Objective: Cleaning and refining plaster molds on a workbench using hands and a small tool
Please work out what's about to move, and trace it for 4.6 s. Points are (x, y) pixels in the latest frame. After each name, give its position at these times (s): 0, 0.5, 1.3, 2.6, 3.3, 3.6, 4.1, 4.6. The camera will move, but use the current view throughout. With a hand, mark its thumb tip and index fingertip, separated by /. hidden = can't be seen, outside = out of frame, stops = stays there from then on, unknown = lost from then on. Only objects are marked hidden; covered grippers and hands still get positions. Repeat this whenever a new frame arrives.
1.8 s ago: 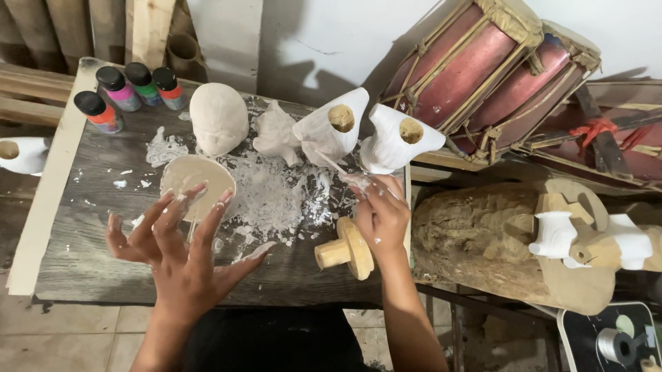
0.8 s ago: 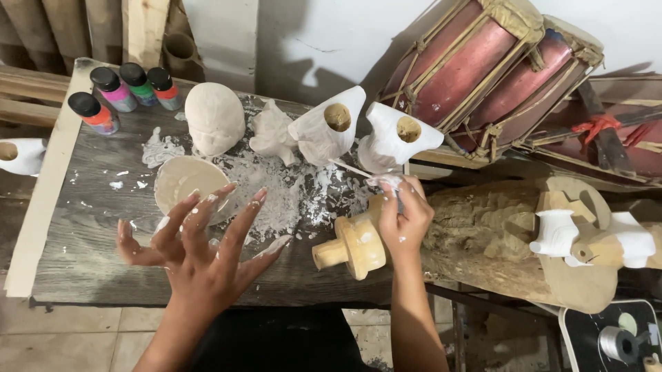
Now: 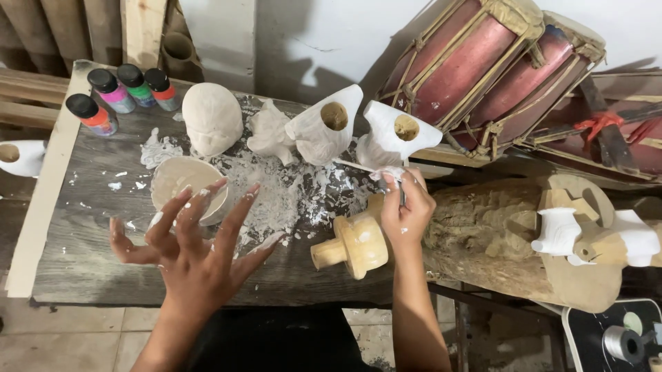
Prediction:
thin plaster-coated brush: (369, 170) (376, 161) (302, 191) (281, 194) (334, 161) (331, 161) (341, 162) (319, 160)
left hand: (279, 246)/(252, 193) (274, 246)/(246, 192) (222, 238)/(172, 190) (116, 211)/(102, 207) (122, 213)/(111, 200) (116, 207)/(104, 192) (127, 210)/(120, 199) (127, 214)/(118, 206)
right hand: (397, 181)/(386, 180) (403, 172)/(397, 169) (344, 201)/(335, 199) (325, 204)/(315, 203) (375, 178)/(363, 179) (363, 175)/(350, 183) (376, 177)/(366, 191) (341, 180)/(335, 191)

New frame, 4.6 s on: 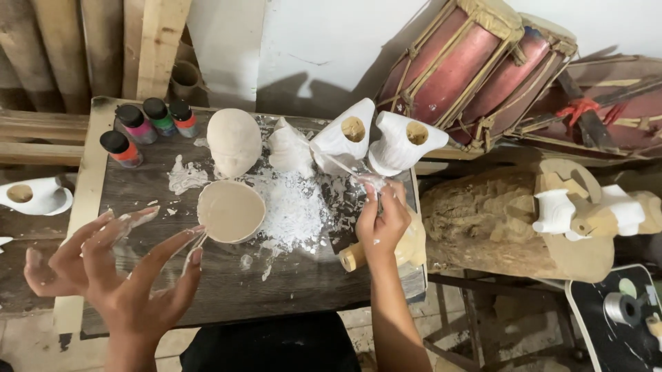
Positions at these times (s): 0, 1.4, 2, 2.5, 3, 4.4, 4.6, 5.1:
thin plaster-coated brush: (352, 173) (399, 166) (394, 172) (406, 156) (391, 176) (388, 169) (389, 181) (385, 164)
left hand: (200, 242)/(189, 235) (290, 232)/(286, 232) (303, 226)/(300, 221) (343, 222)/(330, 201) (355, 221)/(329, 177) (359, 220)/(314, 167) (360, 220)/(313, 171) (361, 220)/(309, 177)
right hand: (374, 189)/(370, 199) (426, 173)/(416, 170) (421, 180)/(410, 178) (436, 165)/(424, 159) (413, 181)/(408, 185) (411, 181)/(404, 176) (403, 187)/(400, 190) (406, 172)/(396, 171)

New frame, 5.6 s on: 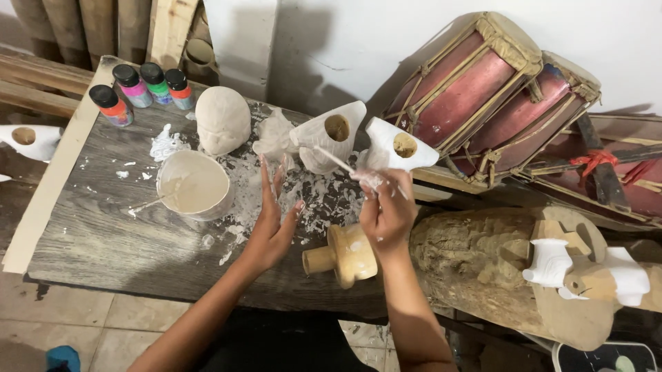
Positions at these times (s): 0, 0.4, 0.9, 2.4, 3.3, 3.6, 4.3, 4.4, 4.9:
thin plaster-coated brush: (351, 170) (345, 172) (348, 179) (232, 191) (347, 171) (362, 153) (368, 149) (366, 153) (360, 142)
left hand: (298, 206)/(262, 159) (287, 202)/(256, 156) (245, 212)/(219, 150) (121, 164)/(138, 121) (108, 156)/(110, 96) (112, 156)/(107, 106) (135, 167)/(107, 95) (154, 179)/(113, 106) (270, 203)/(241, 140)
right hand: (367, 180)/(363, 183) (364, 186)/(357, 188) (385, 194)/(376, 193) (261, 201)/(248, 200) (400, 209)/(387, 204) (404, 173)/(383, 176) (401, 163)/(388, 165) (400, 169)/(388, 169) (392, 156)/(385, 157)

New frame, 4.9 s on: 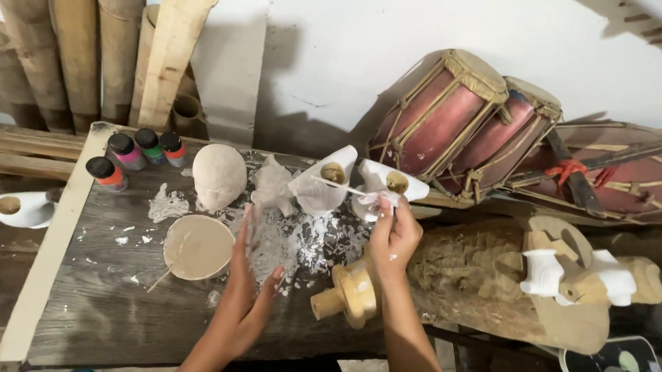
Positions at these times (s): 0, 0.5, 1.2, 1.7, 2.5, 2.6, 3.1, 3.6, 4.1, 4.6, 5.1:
thin plaster-coated brush: (355, 191) (360, 187) (356, 188) (362, 189) (353, 190) (355, 200) (348, 198) (349, 201) (348, 194) (346, 203) (338, 208)
left hand: (280, 269)/(245, 210) (301, 239)/(270, 198) (302, 241)/(271, 202) (303, 249)/(273, 202) (299, 246)/(268, 202) (301, 245)/(267, 202) (302, 245)/(267, 202) (305, 247)/(269, 199) (304, 246)/(267, 200) (298, 246)/(265, 198) (299, 247)/(266, 192)
right hand: (387, 203)/(380, 203) (390, 199)/(381, 199) (383, 199)/(379, 201) (383, 195)/(377, 199) (375, 193)/(370, 201) (383, 205)/(372, 206) (369, 202)/(369, 206) (373, 208)/(366, 209) (368, 195)/(365, 201) (374, 207)/(366, 211) (363, 219)/(353, 220)

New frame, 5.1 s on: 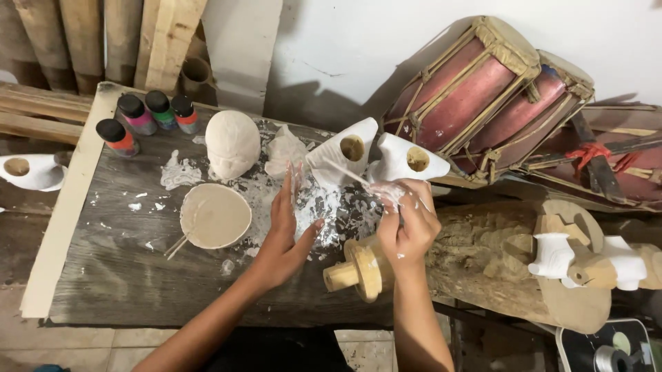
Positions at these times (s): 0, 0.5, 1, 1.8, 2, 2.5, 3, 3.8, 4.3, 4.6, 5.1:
thin plaster-coated brush: (363, 182) (350, 189) (348, 190) (368, 187) (374, 185) (383, 180) (391, 184) (393, 192) (402, 191) (403, 196) (406, 195)
left hand: (321, 220)/(287, 162) (312, 225)/(285, 168) (312, 224)/(286, 168) (315, 226)/(289, 174) (316, 227)/(290, 175) (331, 234)/(297, 185) (341, 232)/(302, 186) (348, 233)/(307, 188) stops
right hand: (389, 194)/(379, 195) (371, 206)/(360, 202) (365, 204)/(357, 203) (386, 199)/(379, 200) (393, 197)/(383, 196) (411, 197)/(401, 197) (423, 202)/(411, 198) (422, 208)/(413, 207) stops

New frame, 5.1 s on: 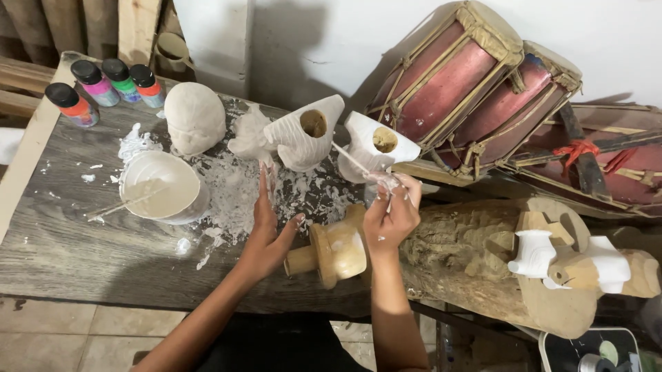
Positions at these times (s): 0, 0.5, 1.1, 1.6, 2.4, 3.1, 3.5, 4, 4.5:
thin plaster-coated brush: (365, 172) (340, 185) (341, 184) (342, 175) (346, 177) (225, 197) (176, 186) (173, 180) (191, 189)
left hand: (301, 212)/(261, 161) (293, 213)/(254, 164) (284, 221)/(244, 171) (282, 223)/(242, 171) (276, 229)/(239, 173) (119, 192)/outside (121, 172)/(90, 85) (139, 167)/(146, 152) (141, 170)/(150, 149)
right hand: (384, 183)/(378, 184) (359, 189)/(351, 195) (360, 193)/(354, 195) (362, 190)/(358, 192) (369, 189)/(361, 189) (265, 207)/(263, 203) (169, 182)/(169, 191) (154, 185)/(172, 189) (196, 198)/(195, 199)

